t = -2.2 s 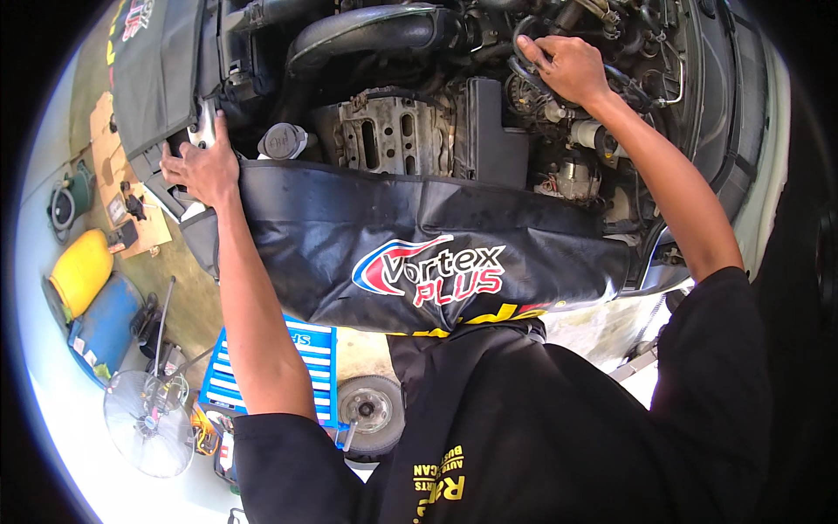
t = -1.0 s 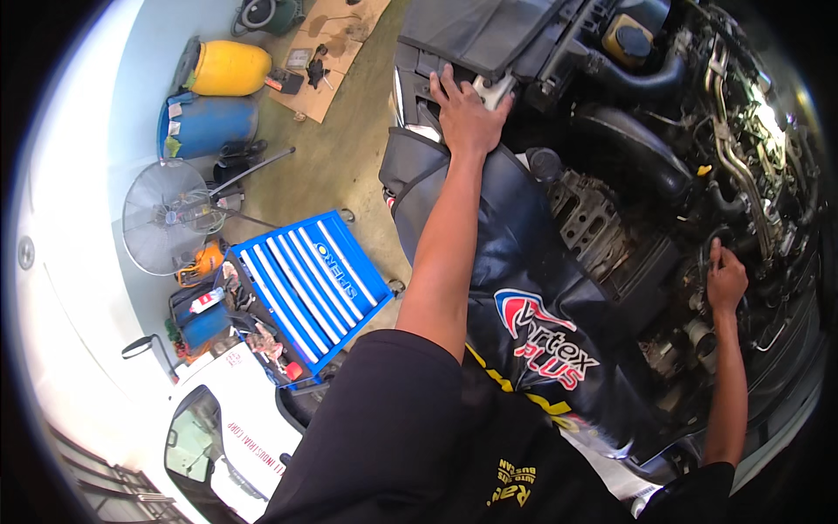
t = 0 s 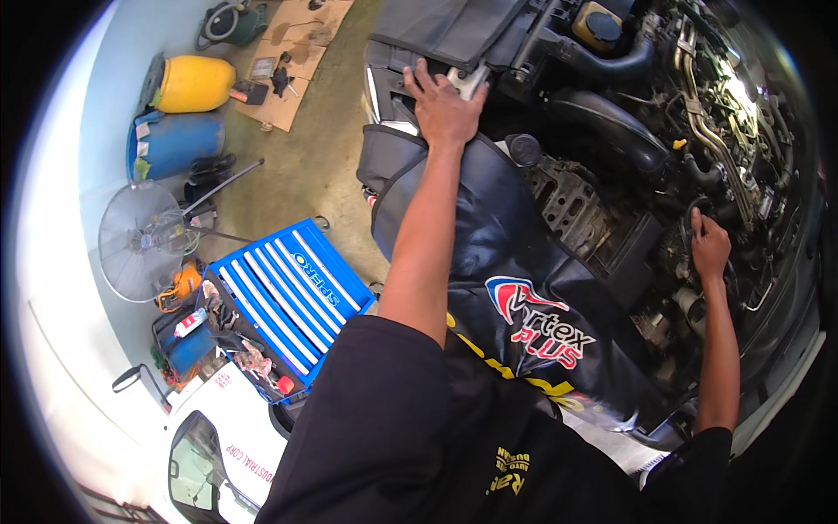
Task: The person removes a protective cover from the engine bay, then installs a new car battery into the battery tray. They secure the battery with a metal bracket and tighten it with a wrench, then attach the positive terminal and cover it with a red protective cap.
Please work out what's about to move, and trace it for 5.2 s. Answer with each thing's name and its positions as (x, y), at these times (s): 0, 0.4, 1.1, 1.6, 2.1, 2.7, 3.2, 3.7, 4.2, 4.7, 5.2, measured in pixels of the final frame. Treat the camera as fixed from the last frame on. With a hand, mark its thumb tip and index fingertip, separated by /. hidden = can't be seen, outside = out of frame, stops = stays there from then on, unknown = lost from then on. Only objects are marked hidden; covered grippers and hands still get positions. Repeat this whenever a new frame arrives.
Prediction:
left hand: (485, 88)/(439, 82) (468, 88)/(421, 81) (468, 87)/(421, 82) (474, 87)/(428, 82) (469, 87)/(419, 82) (470, 87)/(420, 81) stops

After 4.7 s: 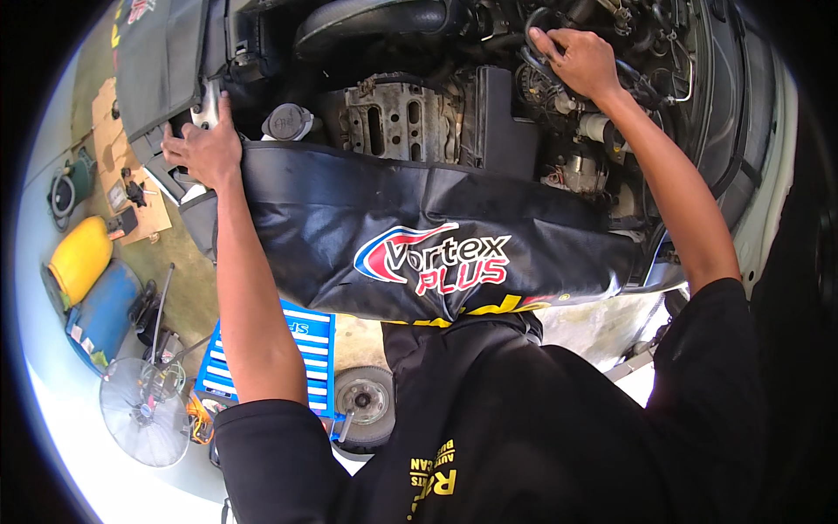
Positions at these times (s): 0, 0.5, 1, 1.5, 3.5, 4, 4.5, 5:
black Vortex Plus fender cover: (432, 240) (432, 240) (421, 230) (399, 306) (381, 346) (385, 347) (390, 366) (370, 387)
black Vortex Plus fender cover: (198, 223) (198, 223) (198, 223) (203, 225) (344, 351) (338, 358) (347, 364) (329, 370)
left hand: (229, 96)/(193, 130) (231, 96)/(193, 127) (227, 95)/(190, 122) (275, 133)/(239, 126) (369, 379)/(360, 355) (340, 386)/(335, 371) (381, 404)/(367, 389) (362, 447)/(345, 433)
right hand: (530, 36)/(547, 41) (539, 40)/(553, 44) (614, 215)/(634, 220) (649, 331)/(655, 331) (396, 393)/(375, 391) (383, 424)/(385, 420) (376, 439)/(367, 434) (369, 370)/(348, 357)

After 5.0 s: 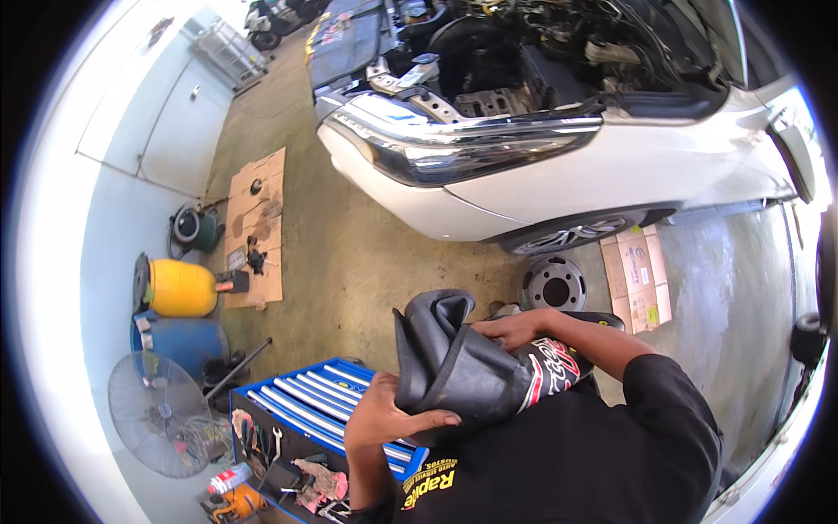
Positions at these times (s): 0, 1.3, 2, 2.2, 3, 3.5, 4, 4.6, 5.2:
black Vortex Plus fender cover: (487, 367) (516, 362) (548, 162) (550, 156) (527, 145) (552, 138) stops
black Vortex Plus fender cover: (429, 334) (433, 322) (377, 199) (338, 238) (241, 205) (281, 128) (301, 169) (343, 76) (354, 84)
left hand: (457, 416)/(431, 394) (413, 412)/(397, 384) (366, 220)/(347, 223) (330, 231)/(319, 239) (166, 151)/(156, 174) (236, 120)/(221, 117) (249, 184)/(251, 178) (342, 22)/(346, 17) (325, 46)/(328, 39)
right hand: (487, 358)/(459, 342) (633, 253)/(647, 248) (643, 77)/(655, 66) (640, 93)/(643, 83) (541, 112)/(535, 102) (291, 105)/(298, 78) (247, 54)/(250, 49) (381, 94)/(396, 90) (489, 99)/(490, 88)

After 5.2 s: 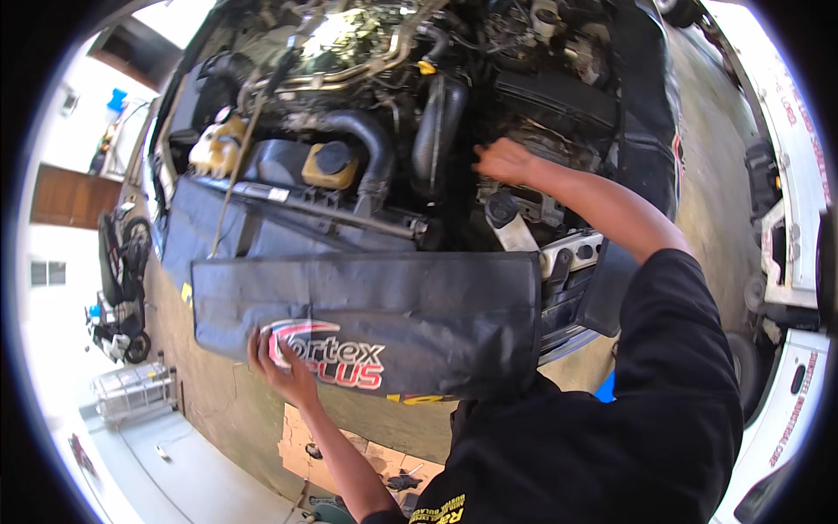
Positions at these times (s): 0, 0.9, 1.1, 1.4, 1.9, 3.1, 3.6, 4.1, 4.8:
black Vortex Plus fender cover: (367, 325) (389, 325) stops
metal battery terminal with thick cable: hidden (479, 87) (467, 76) (463, 75) (463, 71) (463, 71) (463, 71) hidden hidden
left hand: (276, 341)/(264, 330) (484, 110)/(486, 107) (482, 96)/(477, 89) (471, 96)/(473, 91) (485, 127)/(491, 129) (415, 243)/(421, 235) (388, 275)/(394, 263) (378, 443)/(358, 436) outside
right hand: (495, 171)/(474, 159) (488, 99)/(480, 86) (478, 88)/(485, 87) (463, 90)/(476, 88) (537, 129)/(532, 121) (596, 176)/(592, 164) (553, 165)/(554, 150) (446, 399)/(441, 395) (402, 503)/(400, 500)

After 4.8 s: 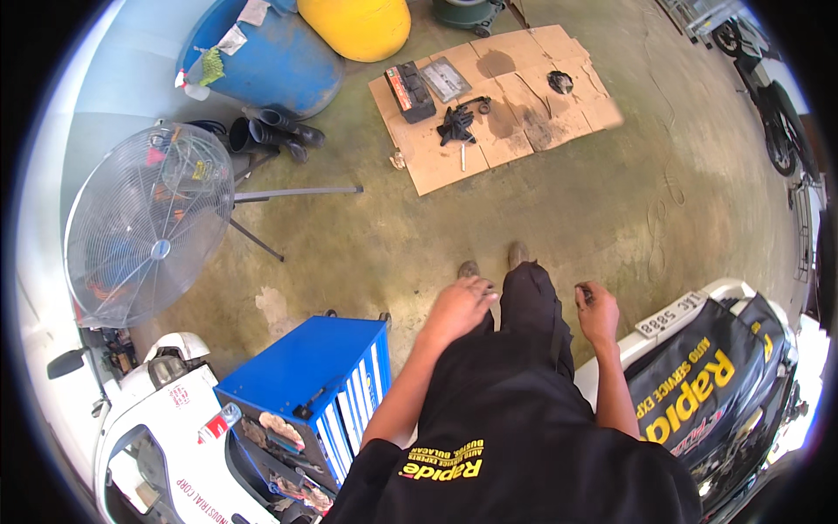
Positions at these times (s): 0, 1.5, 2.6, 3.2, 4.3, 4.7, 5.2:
dirty gray plastic battery tray: (445, 80) (503, 81) outside outside (601, 499) (592, 484) (592, 487)
left hand: (497, 296)/(491, 288) (530, 173)/(540, 177) unknown
right hand: (581, 289)/(583, 286) (535, 108)/(539, 106) outside outside outside stops

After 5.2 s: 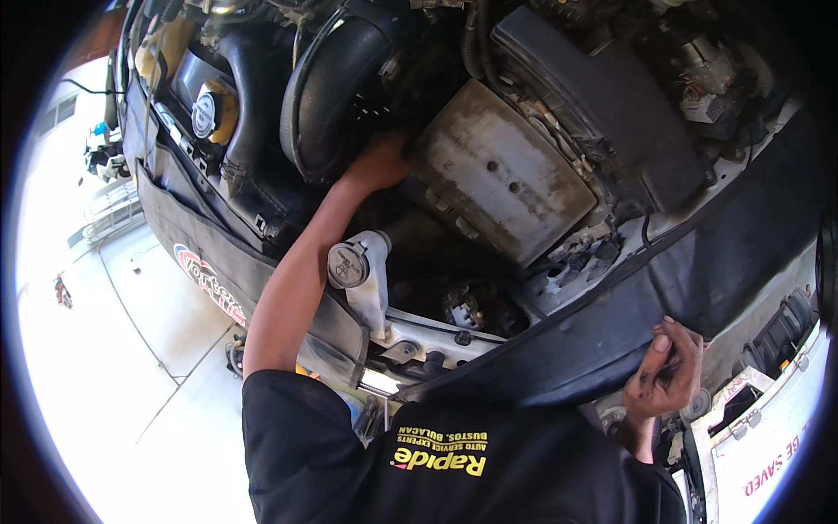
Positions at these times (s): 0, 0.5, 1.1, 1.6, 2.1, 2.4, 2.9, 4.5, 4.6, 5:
metal battery terminal clamp with thin cable: hidden hidden (543, 294) (635, 205) (657, 213) (663, 224) (662, 239) (667, 228) (666, 227) (677, 236)
left hand: (412, 165)/(408, 148) (250, 281)/(249, 236) (532, 313)/(530, 280) (650, 232)/(620, 245) (665, 251)/(643, 224) (669, 272)/(653, 211) (664, 273)/(646, 236) (672, 261)/(659, 256) (672, 259)/(657, 255) (678, 251)/(661, 247)
right hand: (667, 334)/(667, 324) (661, 326)/(660, 317) (749, 206)/(751, 184) (719, 196)/(725, 179) (727, 196)/(731, 179) (732, 201)/(734, 186) (662, 293)/(681, 229) (675, 220)/(687, 223) (676, 215)/(687, 220) (691, 140)/(702, 145)

